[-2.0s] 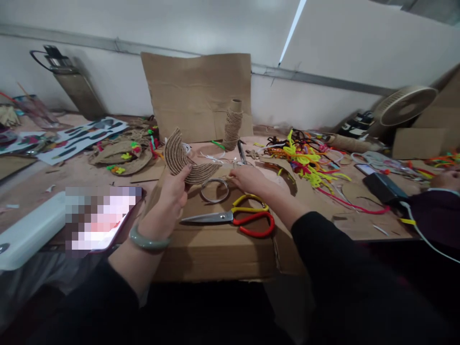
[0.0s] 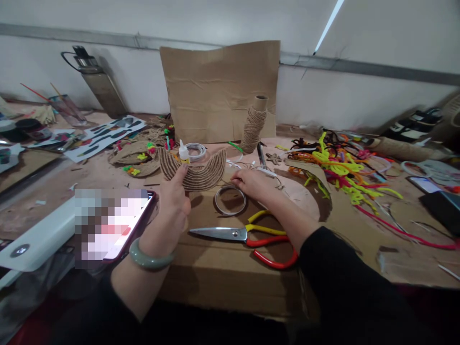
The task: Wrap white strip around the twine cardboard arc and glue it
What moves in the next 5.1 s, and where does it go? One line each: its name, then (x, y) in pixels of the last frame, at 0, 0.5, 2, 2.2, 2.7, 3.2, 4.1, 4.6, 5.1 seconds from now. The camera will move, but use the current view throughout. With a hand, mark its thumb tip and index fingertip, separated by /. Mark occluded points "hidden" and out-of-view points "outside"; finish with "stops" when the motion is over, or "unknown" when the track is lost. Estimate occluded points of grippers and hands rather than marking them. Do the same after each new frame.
twine-covered cardboard arc: (193, 178) (194, 180) (196, 178) (199, 178) (203, 180) (204, 182) (210, 183) (210, 185) (212, 186)
left hand: (187, 164)/(181, 158) (188, 164)/(184, 158) (194, 167)/(188, 159) (195, 167)/(188, 158) (199, 168)/(194, 161) (201, 168)/(195, 162) (208, 172)/(203, 167) (210, 173)/(205, 170) (213, 174)/(207, 170)
right hand: (235, 181)/(232, 182) (242, 181)/(241, 184) (231, 170)/(229, 173) (228, 182)/(227, 182) (245, 179)/(243, 179) (237, 176)/(238, 177) (253, 150)/(250, 153) (225, 178)/(223, 181) (225, 177)/(221, 178)

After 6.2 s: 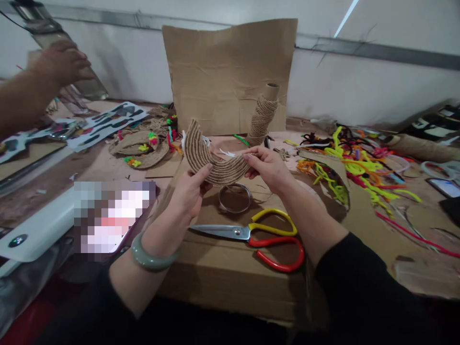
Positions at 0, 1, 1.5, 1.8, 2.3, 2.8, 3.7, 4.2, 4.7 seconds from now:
twine-covered cardboard arc: (212, 170) (197, 200) (192, 188) (214, 170) (212, 173) (212, 174) (187, 196) (195, 195) (223, 192)
small white glue bottle: (184, 143) (184, 143) (184, 143) (184, 143) (184, 143) (184, 143) (186, 146) (218, 128) (263, 157)
left hand: (213, 166)/(208, 163) (193, 188)/(189, 174) (193, 176)/(188, 165) (216, 162)/(212, 157) (216, 168)/(212, 164) (216, 169)/(211, 164) (182, 187)/(177, 174) (192, 185)/(189, 175) (217, 171)/(205, 155)

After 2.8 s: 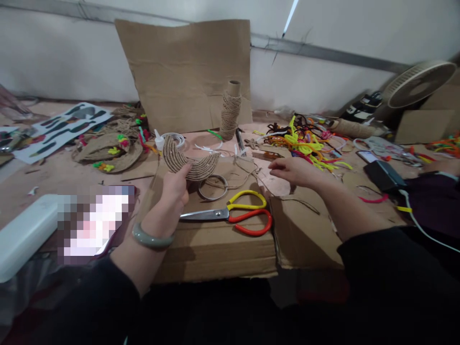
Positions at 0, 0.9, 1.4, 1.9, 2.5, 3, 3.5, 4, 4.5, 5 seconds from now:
twine-covered cardboard arc: (190, 169) (168, 190) (176, 188) (202, 183) (206, 181) stops
small white glue bottle: (160, 143) (162, 145) (189, 126) (227, 146) (210, 166) (212, 162) (216, 159) (214, 161) (213, 162) (211, 164)
left hand: (193, 163)/(188, 159) (162, 181)/(155, 172) (171, 179)/(167, 171) (194, 165)/(180, 151) (205, 159)/(204, 154) (199, 159)/(199, 158) (201, 158)/(201, 161) (199, 163)/(202, 160) (200, 163)/(201, 164) (200, 163)/(198, 165)
right hand: (271, 172)/(269, 172) (161, 150)/(162, 142) (187, 129)/(189, 117) (222, 150)/(221, 143) (208, 178)/(207, 173) (209, 171)/(208, 163) (212, 169)/(207, 155) (212, 170)/(209, 158) (212, 172)/(208, 160) (211, 172)/(207, 163)

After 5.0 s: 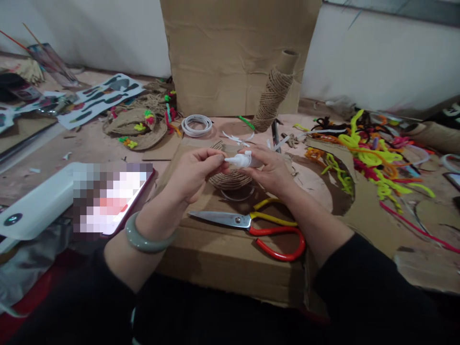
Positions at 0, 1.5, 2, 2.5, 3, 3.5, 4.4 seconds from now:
twine-covered cardboard arc: (229, 178) (236, 176) (226, 171) (232, 170) (214, 165) (214, 165) (224, 172)
small white glue bottle: (242, 160) (246, 153) (265, 143) (265, 146) (258, 148) (237, 161) (276, 137)
left hand: (228, 155)/(225, 158) (225, 154)/(220, 146) (228, 155)/(229, 149) (245, 170)/(242, 162) (222, 151)/(222, 145) (218, 147)/(219, 139) (232, 158)/(231, 154)
right hand: (237, 168)/(235, 156) (241, 168)/(237, 159) (249, 156)/(255, 143) (244, 155)/(249, 153) (251, 163)/(253, 148) (236, 175)/(230, 157) (273, 141)/(278, 132)

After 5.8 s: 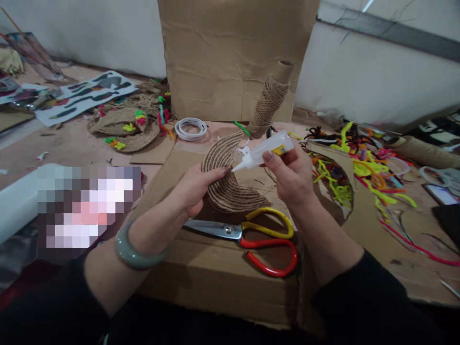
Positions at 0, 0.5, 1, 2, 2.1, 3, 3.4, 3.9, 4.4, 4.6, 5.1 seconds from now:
right hand: (264, 152)/(265, 144) (263, 153)/(265, 146) (263, 151)/(267, 145) (260, 155)/(268, 147) (258, 158)/(265, 146) (254, 161)/(261, 153) (253, 162)/(260, 157) (253, 160)/(263, 147) (250, 163)/(268, 145) (253, 162)/(272, 144) (255, 161)/(267, 146)

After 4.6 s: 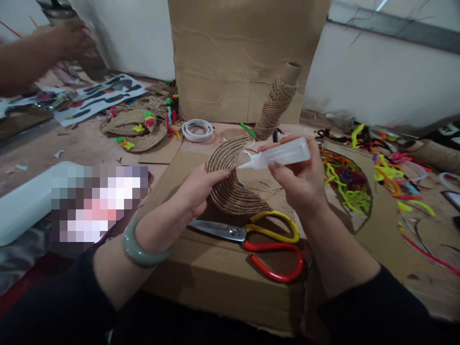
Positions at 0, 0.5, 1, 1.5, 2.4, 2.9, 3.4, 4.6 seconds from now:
small white glue bottle: (280, 154) (276, 156) (287, 154) (274, 159) (270, 158) (271, 158) (271, 159) (271, 154)
right hand: (260, 164)/(279, 145) (262, 162)/(275, 148) (278, 153)/(285, 144) (264, 162)/(272, 149) (264, 160)/(265, 156) (265, 160)/(267, 156) (264, 160)/(267, 159) (261, 159)/(272, 148)

